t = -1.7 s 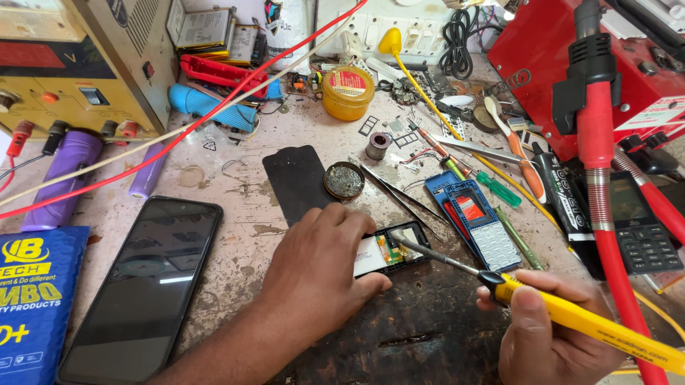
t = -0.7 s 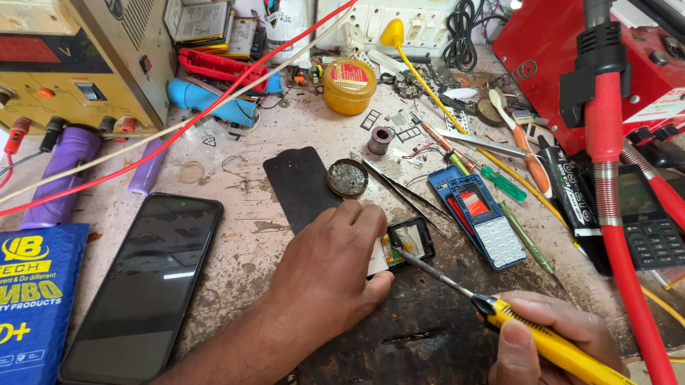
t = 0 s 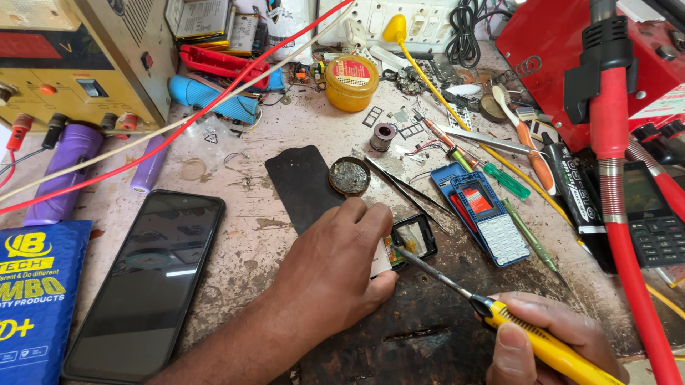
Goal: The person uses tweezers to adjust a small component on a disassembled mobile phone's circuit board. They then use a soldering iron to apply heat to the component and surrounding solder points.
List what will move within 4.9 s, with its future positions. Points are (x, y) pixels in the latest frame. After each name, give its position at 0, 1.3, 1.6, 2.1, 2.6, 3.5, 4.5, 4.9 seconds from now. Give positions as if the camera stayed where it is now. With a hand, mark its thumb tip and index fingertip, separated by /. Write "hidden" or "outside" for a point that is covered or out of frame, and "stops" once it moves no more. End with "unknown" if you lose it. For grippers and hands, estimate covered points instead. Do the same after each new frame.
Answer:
yellow soldering iron: (516, 326) (515, 328) (516, 328) (517, 329) (521, 336) (531, 340) (578, 342) (581, 340)
left hand: (390, 279)/(381, 232) (390, 278)/(385, 233) (390, 280)/(385, 233) (390, 280)/(384, 235) (392, 282)/(384, 238) (397, 279)/(385, 238) (377, 183)/(385, 180) (376, 177)/(384, 175)
right hand: (510, 324)/(527, 307) (506, 324)/(521, 309) (509, 318)/(524, 306) (509, 319)/(521, 306) (515, 329)/(529, 316) (526, 333)/(540, 318) (580, 346)/(589, 323) (584, 343)/(592, 324)

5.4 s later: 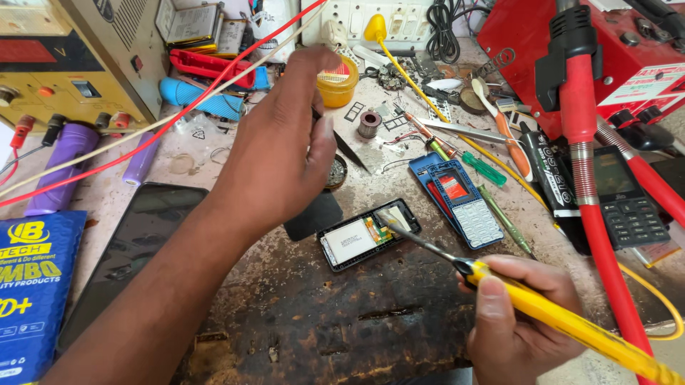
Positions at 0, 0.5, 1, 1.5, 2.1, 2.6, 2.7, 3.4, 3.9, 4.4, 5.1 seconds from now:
yellow soldering iron: (512, 291) (502, 288) (501, 289) (501, 290) (501, 292) (500, 292) (499, 292) (497, 294) (495, 294) (497, 285) (497, 263)
black tweezers: (340, 142) (338, 143) (343, 160) (341, 164) (339, 168) (345, 168) (347, 168) (347, 163) stops
left hand: (323, 126)/(329, 52) (331, 122)/(299, 33) (337, 136)/(335, 99) (326, 136)/(317, 108) (327, 140)/(320, 124) (331, 142)/(317, 108) (336, 147)/(315, 103) (355, 172)/(346, 154) (354, 171)/(344, 162) stops
right hand: (496, 276)/(503, 273) (489, 276)/(495, 274) (490, 276)/(494, 272) (488, 278)/(494, 275) (487, 279)/(495, 272) (481, 280)/(488, 274) (483, 280)/(487, 274) (481, 282)/(488, 277) (480, 284)/(489, 277) (474, 272)/(484, 261) (461, 252)/(471, 245)

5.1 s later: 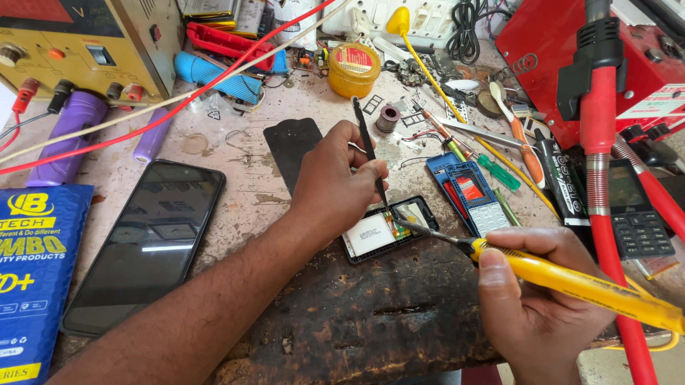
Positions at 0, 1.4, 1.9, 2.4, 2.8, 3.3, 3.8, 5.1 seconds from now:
yellow soldering iron: (528, 267) (533, 239) (540, 247) (538, 257) (537, 256) (534, 274) (533, 272) (537, 278)
right hand: (491, 253)/(502, 248) (498, 224)/(499, 227) (505, 230)/(507, 225) (504, 241)/(510, 234) (504, 240)/(507, 234) (495, 257)/(503, 246) (497, 254)/(503, 242) (507, 266)/(513, 256)

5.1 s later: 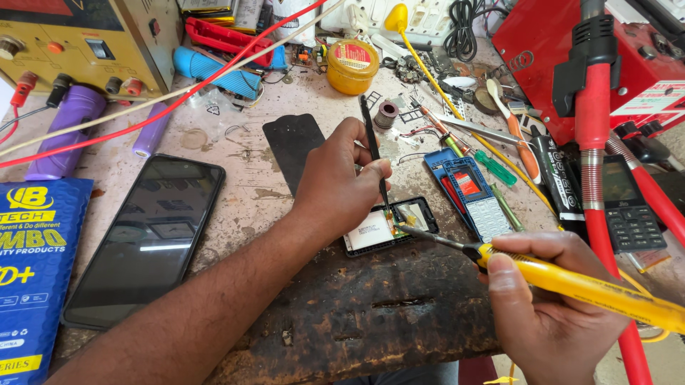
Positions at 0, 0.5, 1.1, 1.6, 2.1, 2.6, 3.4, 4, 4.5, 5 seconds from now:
yellow soldering iron: (532, 269) (537, 273) (535, 273) (514, 288) (497, 281) (493, 279) stops
black tweezers: (375, 153) (361, 130) (385, 168) (353, 168) (322, 167) stops
opened black phone with circuit board: (389, 227) (389, 227) (389, 227) (387, 198) (389, 195) (392, 193) stops
white-backed phone display panel: (369, 230) (369, 230) (369, 230) (377, 214) (384, 199) hidden hidden hidden hidden hidden
left hand: (388, 166)/(375, 155) (374, 144)/(363, 131) (387, 208)/(373, 188) (383, 216)/(377, 177) (386, 222)/(385, 173) (386, 221)/(388, 183) stops
right hand: (503, 257)/(509, 248) (508, 259)/(516, 251) (510, 257)/(514, 247) (490, 269)/(503, 264) (477, 267)/(495, 256) (476, 264)/(495, 254) (476, 260)/(493, 252) (475, 263)/(492, 254) stops

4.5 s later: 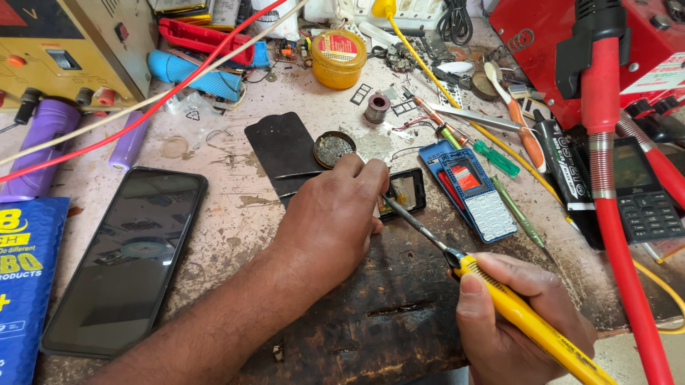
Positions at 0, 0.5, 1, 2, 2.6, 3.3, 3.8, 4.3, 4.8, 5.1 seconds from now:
left hand: (375, 230)/(379, 188) (376, 230)/(379, 186) (380, 227)/(366, 204) (382, 230)/(378, 185) stops

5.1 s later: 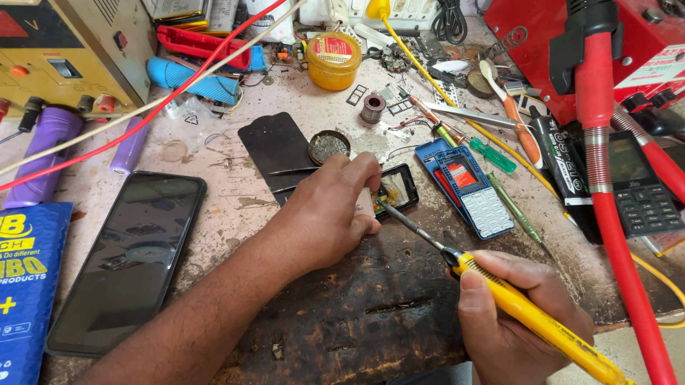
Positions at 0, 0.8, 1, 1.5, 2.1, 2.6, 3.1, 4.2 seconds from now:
yellow soldering iron: (492, 288) (491, 286) (492, 285) (491, 284) (492, 287) (492, 287) (523, 282) (535, 279)
opened black phone with circuit board: (376, 196) (375, 194) (376, 194) (375, 194) (375, 195) (375, 194) (375, 192) (384, 208)
white-backed phone display panel: (364, 203) (363, 201) (364, 201) (363, 201) (363, 201) (364, 202) (366, 197) (272, 147)
right hand: (470, 269)/(485, 263) (471, 270)/(483, 263) (472, 268)/(486, 261) (470, 268)/(485, 261) (471, 270)/(485, 263) (471, 268)/(485, 262) (518, 266)/(522, 264) (539, 270)/(539, 266)

